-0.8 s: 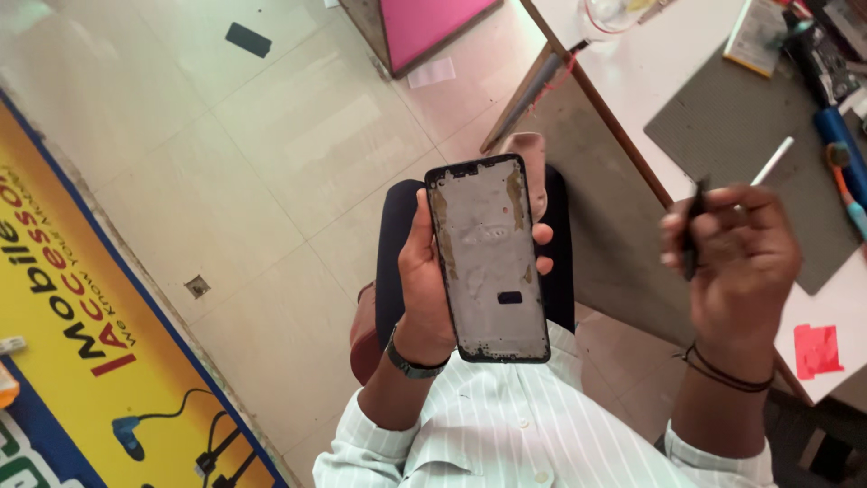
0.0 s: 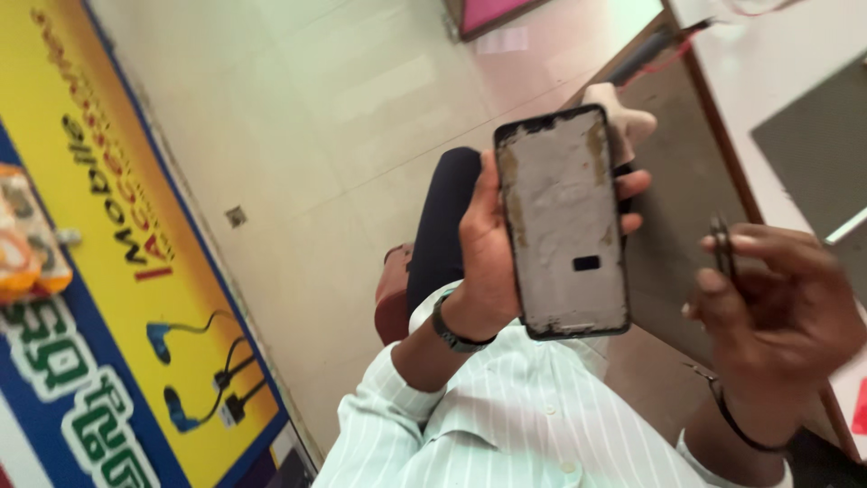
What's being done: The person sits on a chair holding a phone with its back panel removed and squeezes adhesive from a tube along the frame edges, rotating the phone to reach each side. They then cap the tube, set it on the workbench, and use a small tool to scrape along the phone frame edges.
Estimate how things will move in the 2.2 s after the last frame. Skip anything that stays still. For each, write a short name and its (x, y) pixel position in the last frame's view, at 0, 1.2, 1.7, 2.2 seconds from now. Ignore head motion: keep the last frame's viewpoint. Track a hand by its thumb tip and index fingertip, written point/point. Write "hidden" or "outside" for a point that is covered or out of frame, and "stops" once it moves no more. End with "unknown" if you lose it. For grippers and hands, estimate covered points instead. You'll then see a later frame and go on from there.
black phone frame with exposed gray interior: (561, 222) (531, 213) (529, 216) (523, 213)
black metal tweezers: (723, 255) (535, 274) (532, 270) (532, 278)
left hand: (482, 148)/(584, 142) (442, 169)/(540, 144) (443, 175)/(538, 149) (441, 172)/(540, 156)
right hand: (707, 273)/(749, 249) (560, 299)/(543, 268) (551, 294)/(538, 264) (551, 300)/(537, 271)

